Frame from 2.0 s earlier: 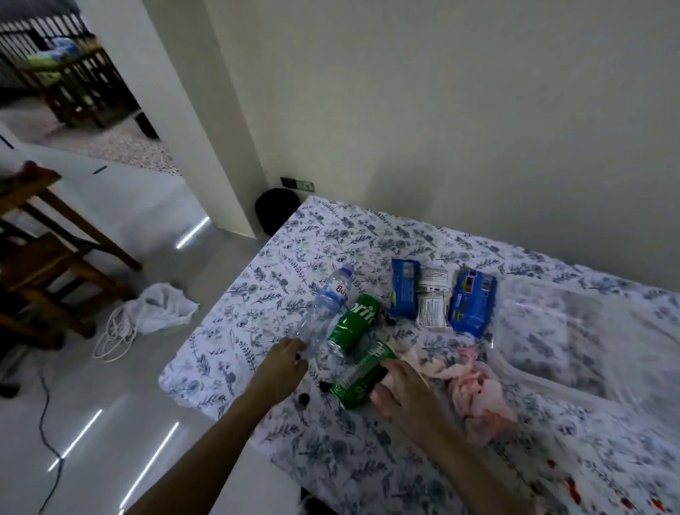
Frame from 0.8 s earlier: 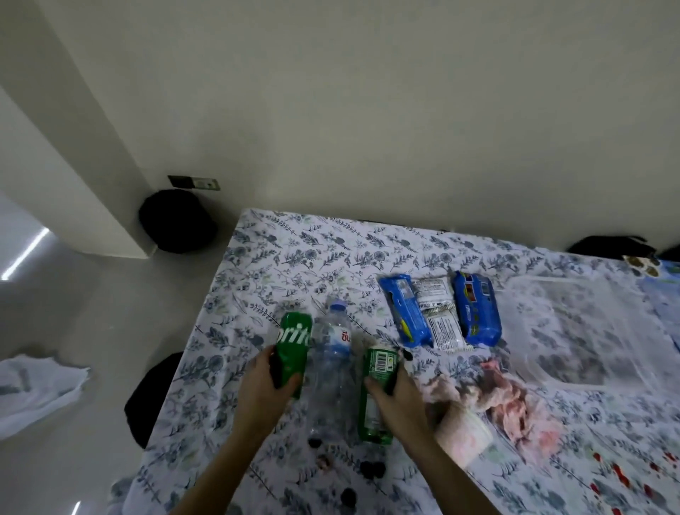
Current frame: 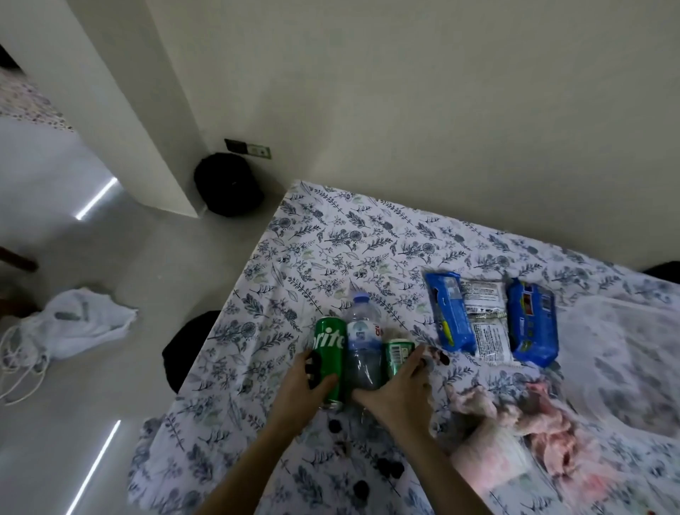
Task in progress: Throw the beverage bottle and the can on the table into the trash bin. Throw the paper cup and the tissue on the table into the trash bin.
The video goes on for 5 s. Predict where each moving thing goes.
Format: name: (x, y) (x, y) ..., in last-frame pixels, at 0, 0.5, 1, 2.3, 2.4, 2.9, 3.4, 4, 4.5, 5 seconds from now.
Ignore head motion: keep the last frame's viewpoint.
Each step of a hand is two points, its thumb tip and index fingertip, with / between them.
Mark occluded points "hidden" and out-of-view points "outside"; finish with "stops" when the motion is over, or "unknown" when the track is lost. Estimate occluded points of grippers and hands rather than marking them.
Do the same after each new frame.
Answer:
green Sprite can: (329, 358) (294, 386) (172, 346) (132, 334) (132, 334) hidden hidden hidden hidden hidden
green Sprite can: (399, 361) (384, 364) (242, 322) hidden hidden hidden hidden hidden hidden hidden
clear plastic water bottle: (364, 350) (346, 358) (211, 326) (204, 364) (199, 357) hidden hidden hidden hidden hidden
left hand: (333, 376)/(315, 350) (294, 400)/(278, 374) (168, 360)/(162, 341) (178, 360)/(184, 361) (173, 359)/(179, 360) (140, 292)/(146, 295) (279, 399)/(280, 403) (430, 450)/(433, 446) (450, 396)/(452, 396) (455, 340)/(453, 338)
right hand: (345, 391)/(423, 344) (335, 403)/(388, 330) (196, 370)/(260, 293) (201, 352)/(215, 349) (195, 352)/(207, 350) (158, 329)/(175, 318) (319, 461)/(330, 443) (529, 502)/(533, 481) (539, 463)/(542, 442) (529, 353)/(533, 335)

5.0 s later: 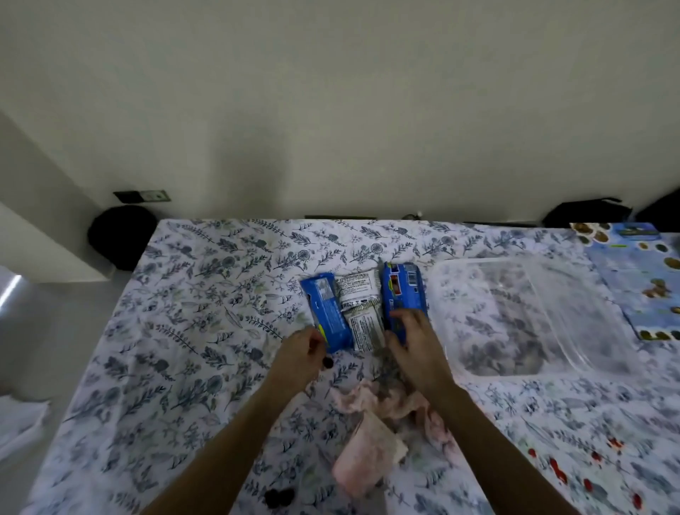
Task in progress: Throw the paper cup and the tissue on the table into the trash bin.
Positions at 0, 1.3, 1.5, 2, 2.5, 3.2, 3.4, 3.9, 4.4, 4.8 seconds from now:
paper cup: (368, 456) (378, 436) (368, 410) (378, 414) (359, 415) (320, 423) (307, 430) (293, 430) (1, 471) outside
crumpled pink tissue: (409, 408) (421, 402) (410, 388) (404, 377) (377, 370) (374, 394) (381, 396) (377, 389) (64, 429) outside
left hand: (322, 341)/(324, 339) (392, 457)/(364, 392) (382, 434)/(355, 380) (385, 440)/(375, 381) (363, 442)/(354, 386) (334, 435)/(316, 393) (319, 438)/(301, 400) (300, 433)/(283, 396) (27, 467)/(22, 437) outside
right hand: (390, 332)/(393, 314) (410, 409)/(424, 376) (398, 394)/(403, 370) (417, 430)/(419, 370) (386, 396)/(379, 366) (384, 408)/(382, 382) (396, 406)/(392, 386) (384, 369)/(376, 366) (86, 402)/(119, 385) outside

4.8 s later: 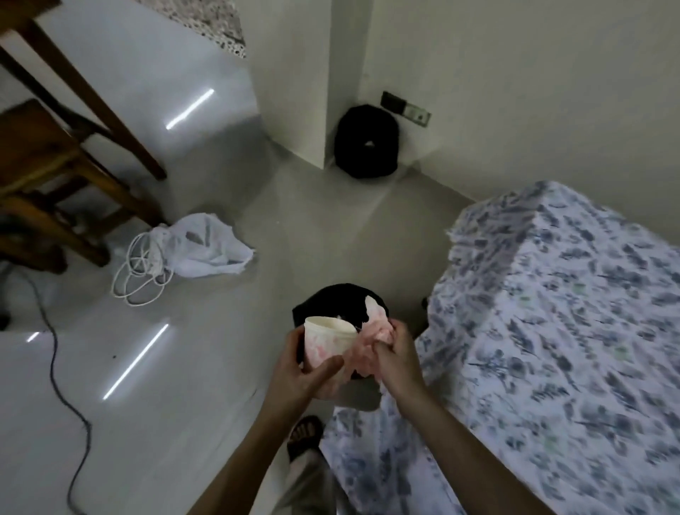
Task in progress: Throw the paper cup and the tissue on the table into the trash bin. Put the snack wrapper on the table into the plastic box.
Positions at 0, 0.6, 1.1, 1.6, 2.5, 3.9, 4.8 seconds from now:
paper cup: (328, 348) (323, 336) (360, 355) (453, 403) hidden hidden hidden
crumpled pink tissue: (371, 340) (342, 320) hidden hidden hidden hidden hidden
left hand: (341, 360)/(322, 326) (331, 333)/(316, 323) (365, 320)/(365, 319) outside outside outside outside
right hand: (376, 338)/(377, 320) (348, 320)/(350, 312) (399, 317)/(397, 303) outside outside outside outside

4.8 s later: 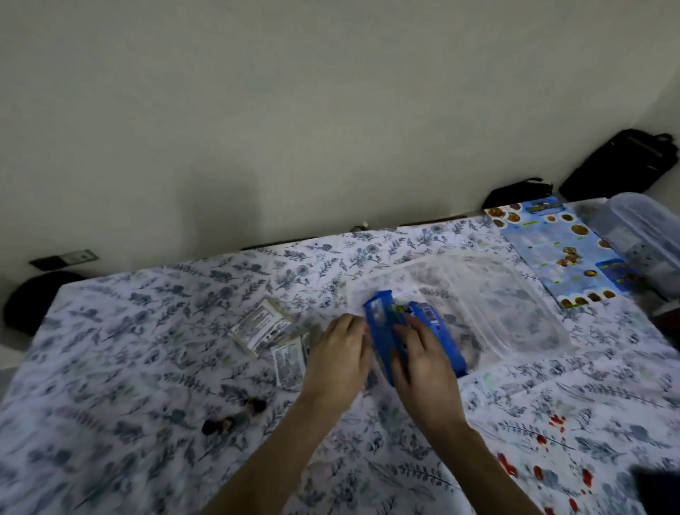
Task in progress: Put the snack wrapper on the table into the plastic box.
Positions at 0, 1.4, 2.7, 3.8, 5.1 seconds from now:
narrow blue snack pack: (382, 331) (442, 275) stops
wide blue snack pack: (436, 334) (425, 362) stops
white snack packet: (260, 326) (416, 320) (474, 275) stops
white snack packet: (290, 361) (443, 341) hidden (502, 302) (502, 302)
clear plastic box: (416, 322) (416, 322) (416, 324) (414, 328) (457, 294)
clear plastic lid: (506, 304) (506, 304) (454, 308) (415, 317) (463, 283)
left hand: (367, 333)/(369, 324) (405, 331)/(420, 301) (366, 315)/(368, 312) (384, 330)/(353, 301) (461, 266)/(438, 237)
right hand: (397, 348)/(398, 326) (443, 371)/(449, 330) (407, 364)/(419, 322) (465, 307)/(483, 286) (500, 278)/(522, 251)

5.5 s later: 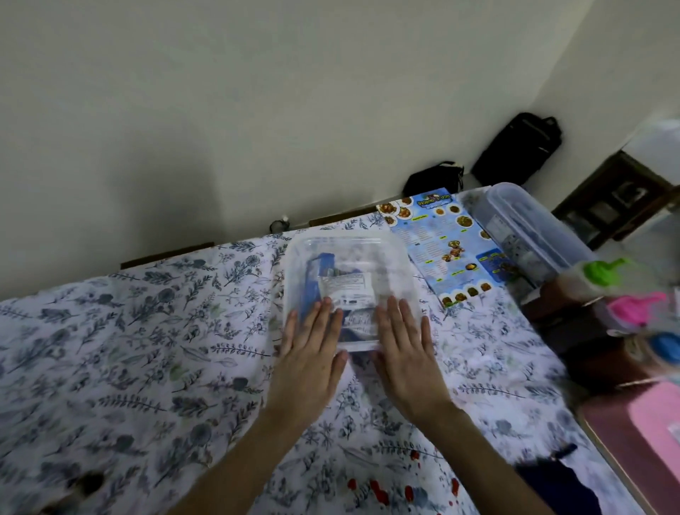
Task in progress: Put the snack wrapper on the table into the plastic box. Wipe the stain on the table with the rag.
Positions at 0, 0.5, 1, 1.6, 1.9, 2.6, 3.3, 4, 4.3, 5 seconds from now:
clear plastic box: (348, 292) (340, 281) stops
clear plastic lid: (348, 285) (346, 270) stops
dark blue rag: (558, 486) (558, 486) (541, 492) (315, 443) (219, 416) (90, 466) (58, 484) (172, 506) outside outside
small brown scraps: (56, 504) (56, 504) (56, 504) (56, 504) (56, 504) (65, 503) outside stops
left hand: (347, 345)/(335, 310) (387, 412)/(387, 398) (404, 422)/(414, 413) (215, 480)/(230, 456) outside outside outside outside outside outside
right hand: (374, 346)/(383, 307) (456, 429)/(458, 386) (517, 502)/(537, 470) (287, 472)/(286, 438) (185, 443)/(217, 405) (17, 502)/(87, 446) (2, 504)/(56, 455) outside/(170, 479) outside outside

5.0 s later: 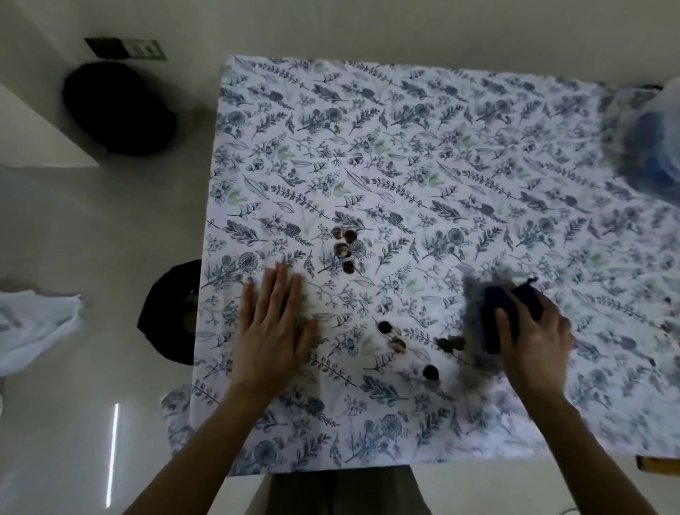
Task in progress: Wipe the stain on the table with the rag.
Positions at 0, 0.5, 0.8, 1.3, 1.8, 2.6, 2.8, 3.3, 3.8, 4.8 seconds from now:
dark blue rag: (509, 313) (466, 332) (399, 264) (471, 319) (430, 335) (339, 235) (391, 226) (309, 203) (396, 243) (361, 253)
small brown scraps: (344, 248) (344, 248) (344, 248) (344, 248) (344, 248) (318, 259) (318, 253) (310, 255) (309, 267) (305, 263)
left hand: (310, 318)/(291, 274) (311, 319)/(293, 274) (304, 316)/(291, 277) (304, 319)/(290, 279) (304, 319)/(292, 281) (294, 317)/(280, 281) (265, 322)/(250, 283) (266, 323)/(250, 285) (256, 334)/(248, 294) (250, 332)/(235, 294)
right hand: (503, 311)/(513, 300) (449, 323)/(477, 315) (380, 258)/(403, 247) (470, 314)/(472, 293) (408, 333)/(434, 306) (338, 235)/(339, 212) (393, 220)/(396, 203) (306, 206)/(311, 188) (394, 245)/(401, 232) (342, 251)/(369, 237)

